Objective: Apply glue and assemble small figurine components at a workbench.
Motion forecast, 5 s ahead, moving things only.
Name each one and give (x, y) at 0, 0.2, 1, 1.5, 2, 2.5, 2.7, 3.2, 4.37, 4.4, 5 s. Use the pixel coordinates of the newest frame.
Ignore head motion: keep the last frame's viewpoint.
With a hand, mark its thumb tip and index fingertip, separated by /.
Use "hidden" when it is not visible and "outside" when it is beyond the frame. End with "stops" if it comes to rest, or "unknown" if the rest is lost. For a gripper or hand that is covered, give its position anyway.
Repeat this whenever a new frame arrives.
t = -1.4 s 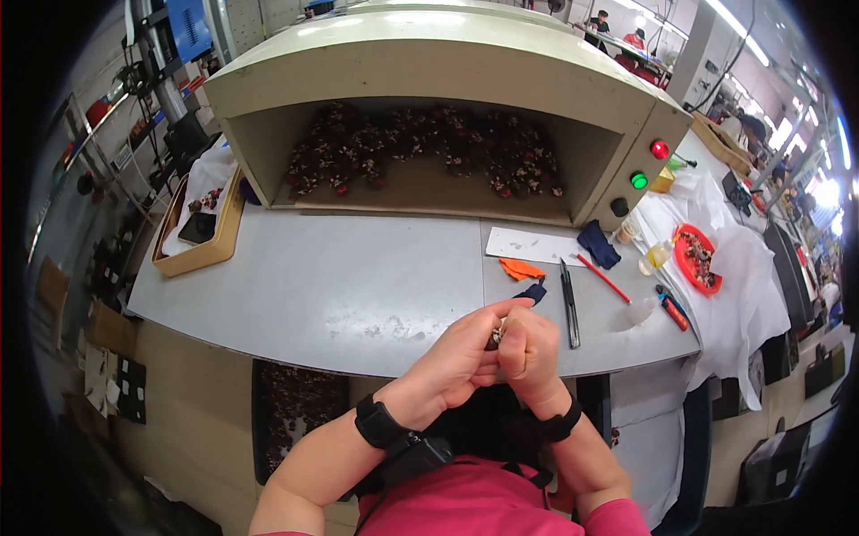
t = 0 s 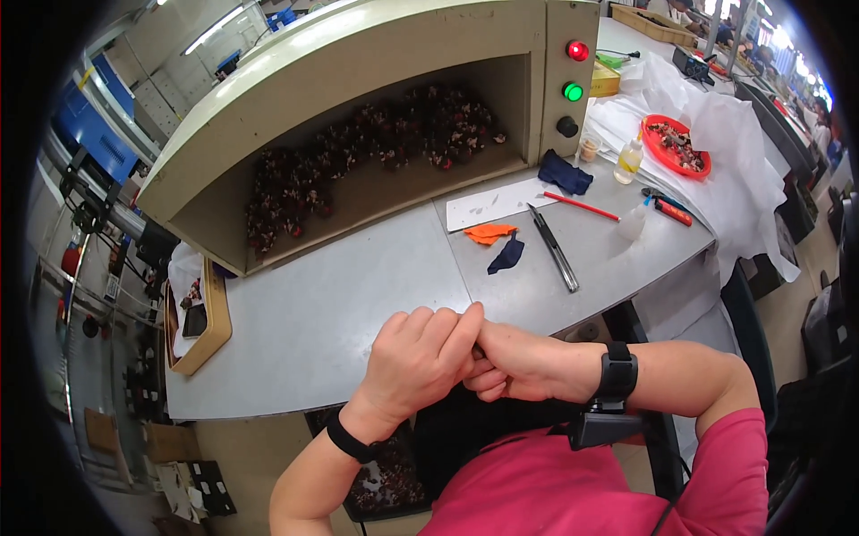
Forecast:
brown figurine body piece: (478, 352) (472, 356) (422, 333) (414, 351) (436, 333) (472, 331) stops
small brown and white figurine top piece: hidden hidden (495, 265) (490, 312) (492, 321) (486, 330) (482, 326) (477, 321) (477, 317) (476, 317) (482, 323)
left hand: (460, 340)/(475, 308) (456, 329)/(467, 301) (414, 296)/(446, 282) (410, 325)/(438, 314) (418, 317)/(447, 310) (468, 327)/(480, 317) (462, 327)/(475, 318) (466, 336)/(472, 321) (467, 332)/(472, 313) (467, 332)/(472, 313) (479, 342)/(473, 318)
right hand: (459, 319)/(468, 359) (453, 321)/(463, 363) (492, 254)/(487, 281) (489, 325)/(485, 302) (492, 338)/(491, 311) (488, 345)/(486, 318) (490, 337)/(483, 316) (496, 326)/(480, 314) (490, 327)/(485, 315) (490, 327)/(485, 314) (488, 334)/(494, 321)

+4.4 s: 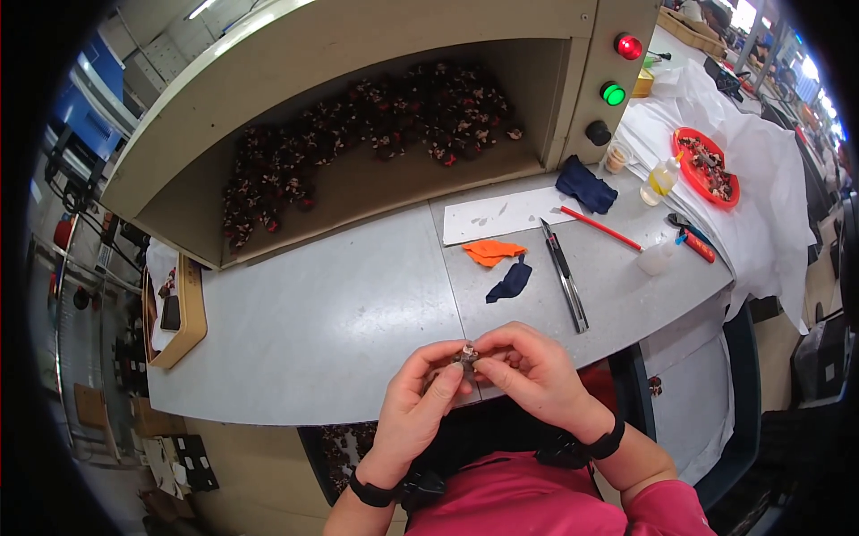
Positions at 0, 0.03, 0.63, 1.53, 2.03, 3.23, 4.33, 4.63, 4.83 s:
brown figurine body piece: (460, 366) (460, 366) (457, 372) (478, 375) (468, 371) hidden (447, 369) stops
small brown and white figurine top piece: (468, 352) (468, 353) (474, 360) (475, 364) (475, 366) hidden (453, 364) (456, 370) (458, 371)
left hand: (456, 370)/(464, 345) (456, 370)/(464, 345) (469, 380)/(464, 352) (476, 381)/(469, 360) (464, 384)/(481, 347) (478, 359)/(482, 329) (428, 364)/(450, 353) (428, 371)/(448, 358) (432, 375)/(444, 359)
right hand: (482, 366)/(478, 350) (482, 367)/(478, 349) (480, 374)/(488, 359) (493, 374)/(504, 377) (489, 383)/(489, 374) (500, 369)/(506, 381) (449, 384)/(448, 344) (452, 385)/(451, 353) (454, 386)/(451, 355)

